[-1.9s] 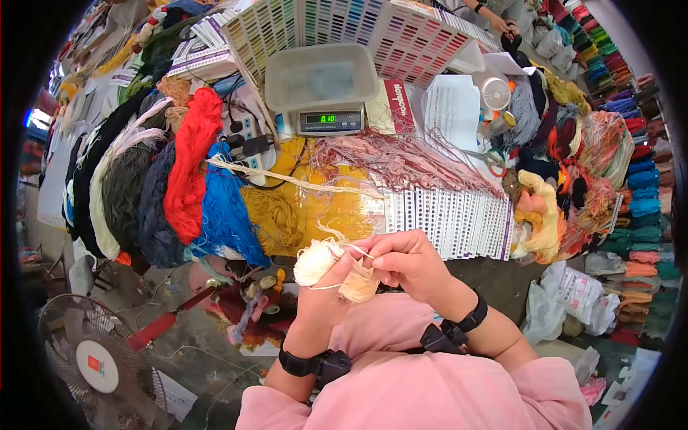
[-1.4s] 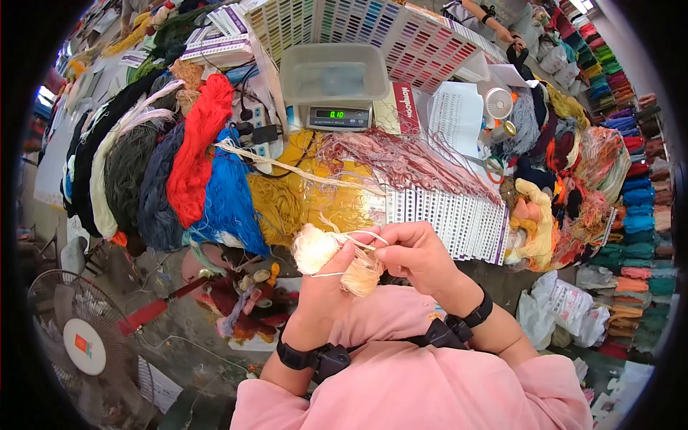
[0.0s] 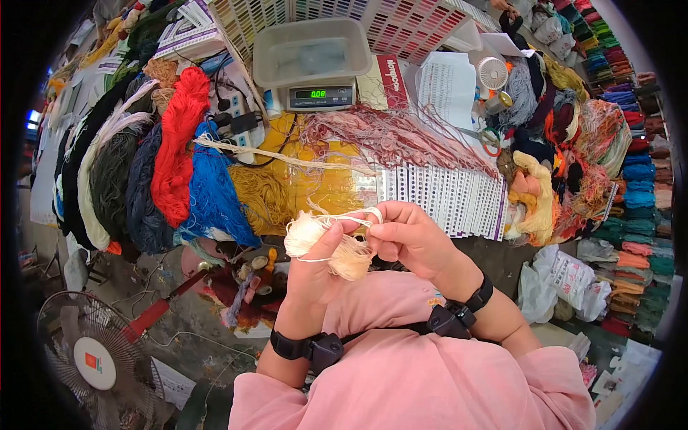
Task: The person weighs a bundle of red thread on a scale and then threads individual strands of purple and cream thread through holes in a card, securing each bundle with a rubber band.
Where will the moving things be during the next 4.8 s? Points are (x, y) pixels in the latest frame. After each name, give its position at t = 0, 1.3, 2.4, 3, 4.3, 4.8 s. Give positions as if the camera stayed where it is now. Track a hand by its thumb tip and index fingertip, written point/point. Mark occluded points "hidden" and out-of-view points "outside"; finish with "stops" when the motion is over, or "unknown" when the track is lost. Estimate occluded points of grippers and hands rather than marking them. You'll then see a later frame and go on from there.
cream thread skein: (313, 238) (258, 250) (371, 174) (378, 173) (349, 226) (315, 247)
small bundle of cream strands: hidden (421, 210) (434, 184) (431, 189) (292, 163) (292, 163)
left hand: (337, 225)/(355, 218) (206, 261)/(211, 259) (394, 174)/(393, 175) (393, 177)/(393, 176) (347, 208)/(372, 194) (340, 234)/(360, 224)
right hand: (371, 231)/(371, 235) (518, 173)/(516, 173) (396, 187)/(399, 171) (399, 182)/(400, 171) (380, 221)/(375, 224) (375, 238)/(370, 245)

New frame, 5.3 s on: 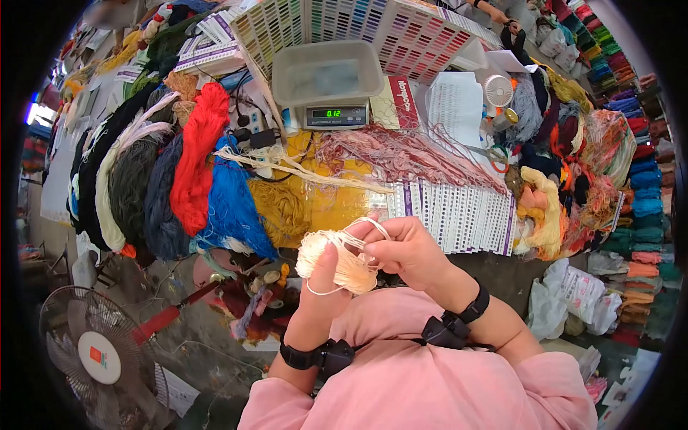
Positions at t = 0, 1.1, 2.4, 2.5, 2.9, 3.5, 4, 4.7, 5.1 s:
cream thread skein: (328, 259) (330, 254) (263, 248) (311, 222) (395, 192) (397, 190) (402, 188) (356, 188) (378, 184)
small bundle of cream strands: hidden hidden (529, 185) (512, 181) (462, 188) (458, 190) (456, 190) (400, 191) (402, 190)
left hand: (334, 242)/(367, 221) (353, 246)/(368, 224) (228, 219)/(239, 215) (306, 196)/(315, 195) (416, 193)/(413, 196) (411, 191)/(411, 191) (413, 195)/(413, 193) (371, 182)/(368, 184) (395, 184)/(393, 181)
right hand: (370, 249)/(356, 245) (373, 249)/(361, 244) (538, 194)/(536, 191) (484, 196)/(483, 193) (423, 195)/(425, 190) (416, 202)/(420, 187) (420, 198)/(421, 188) (409, 192)/(413, 183) (410, 190)/(415, 182)

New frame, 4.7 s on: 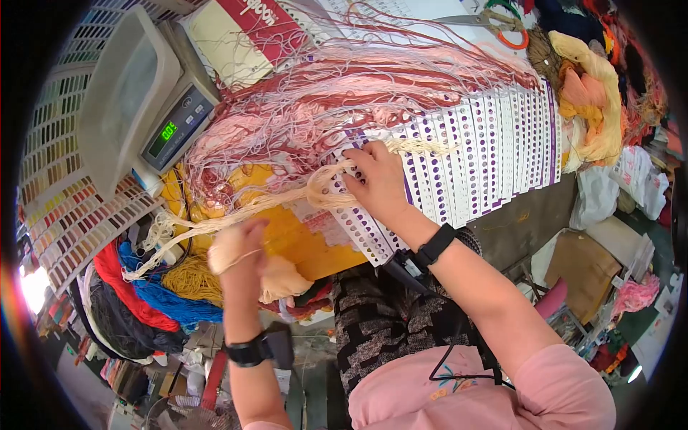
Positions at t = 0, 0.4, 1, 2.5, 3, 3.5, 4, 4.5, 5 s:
cream thread skein: (242, 258) (283, 202) (212, 306) outside outside outside outside outside outside
small bundle of cream strands: (339, 172) (343, 171) (264, 229) (213, 210) stops
white and purple punched card: (365, 215) (365, 216) (366, 214) (344, 272) stops
left hand: (261, 227)/(263, 222) (315, 182)/(312, 172) (156, 290)/(159, 298) outside outside outside outside outside outside
right hand: (350, 178)/(348, 157) (348, 177)/(351, 157) (348, 178)/(347, 155) outside outside outside outside outside outside

